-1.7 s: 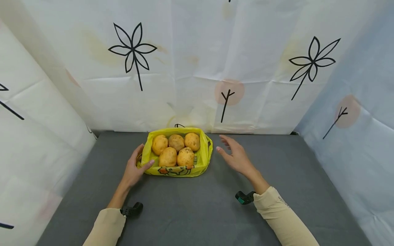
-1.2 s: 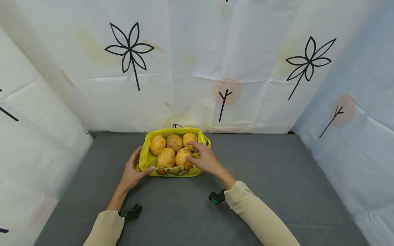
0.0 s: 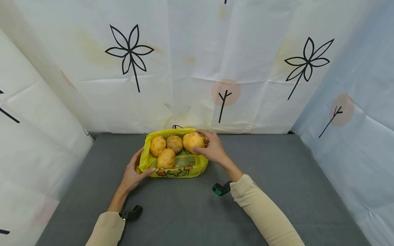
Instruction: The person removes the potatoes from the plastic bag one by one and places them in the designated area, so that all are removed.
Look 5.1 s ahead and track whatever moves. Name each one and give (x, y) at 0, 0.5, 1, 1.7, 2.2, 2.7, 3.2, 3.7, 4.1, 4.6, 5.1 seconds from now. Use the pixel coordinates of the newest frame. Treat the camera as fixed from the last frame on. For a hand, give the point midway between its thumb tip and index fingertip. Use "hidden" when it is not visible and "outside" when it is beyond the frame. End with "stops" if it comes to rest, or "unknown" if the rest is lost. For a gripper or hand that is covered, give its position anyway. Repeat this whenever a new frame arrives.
yellow potato with dark specks: (195, 143) (221, 142) stops
oval yellow potato: (188, 141) (188, 141) (188, 141) (188, 141) (190, 142) (189, 141) (189, 140) (189, 140) (189, 139) (206, 133) (233, 136)
right hand: (193, 139) (218, 137) (219, 141) (206, 131) (186, 137) (184, 140) (185, 140) (187, 141) (187, 139) (206, 134) (233, 136)

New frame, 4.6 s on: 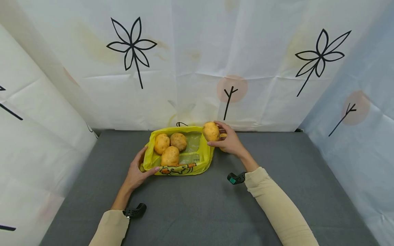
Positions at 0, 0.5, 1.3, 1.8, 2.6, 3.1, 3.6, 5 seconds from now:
oval yellow potato: (211, 132) (239, 135) (241, 141) stops
right hand: (210, 132) (239, 134) (241, 141) (241, 141) (242, 140) (238, 133) (211, 135) (168, 154)

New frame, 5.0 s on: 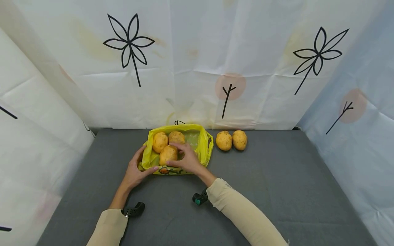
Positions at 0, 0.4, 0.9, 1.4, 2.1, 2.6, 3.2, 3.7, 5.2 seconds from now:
large yellow potato: (169, 155) (169, 157) (169, 155) (178, 147) (209, 139) (232, 135) (255, 132) (256, 138) (255, 140)
right hand: (167, 153) (166, 156) (167, 154) (176, 146) (209, 137) (234, 132) (259, 129) (259, 135) (258, 137)

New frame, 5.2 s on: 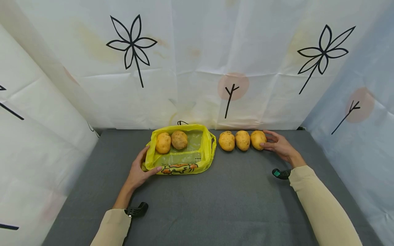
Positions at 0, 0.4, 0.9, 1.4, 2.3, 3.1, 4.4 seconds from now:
right hand: (262, 137) (262, 137) (265, 135) (268, 131) (243, 131) (204, 135) (178, 136)

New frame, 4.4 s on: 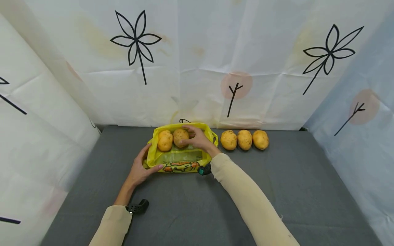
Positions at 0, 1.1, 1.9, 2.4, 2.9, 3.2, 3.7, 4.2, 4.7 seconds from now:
brownish potato: (181, 138) (181, 138) (187, 133) (201, 133) (220, 133) (232, 133) (252, 131) (271, 130) (280, 135)
right hand: (180, 134) (177, 136) (186, 133) (201, 133) (221, 133) (234, 133) (255, 131) (274, 129) (282, 131)

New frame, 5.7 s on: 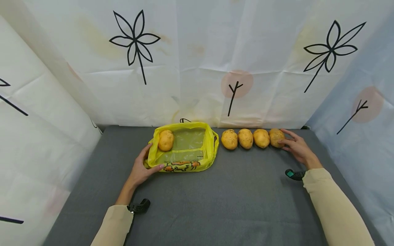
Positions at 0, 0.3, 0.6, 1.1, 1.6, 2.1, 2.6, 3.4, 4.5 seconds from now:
right hand: (279, 134) (280, 134) (279, 134) (278, 134) (281, 133) (284, 130) (279, 126) (254, 123) (212, 131)

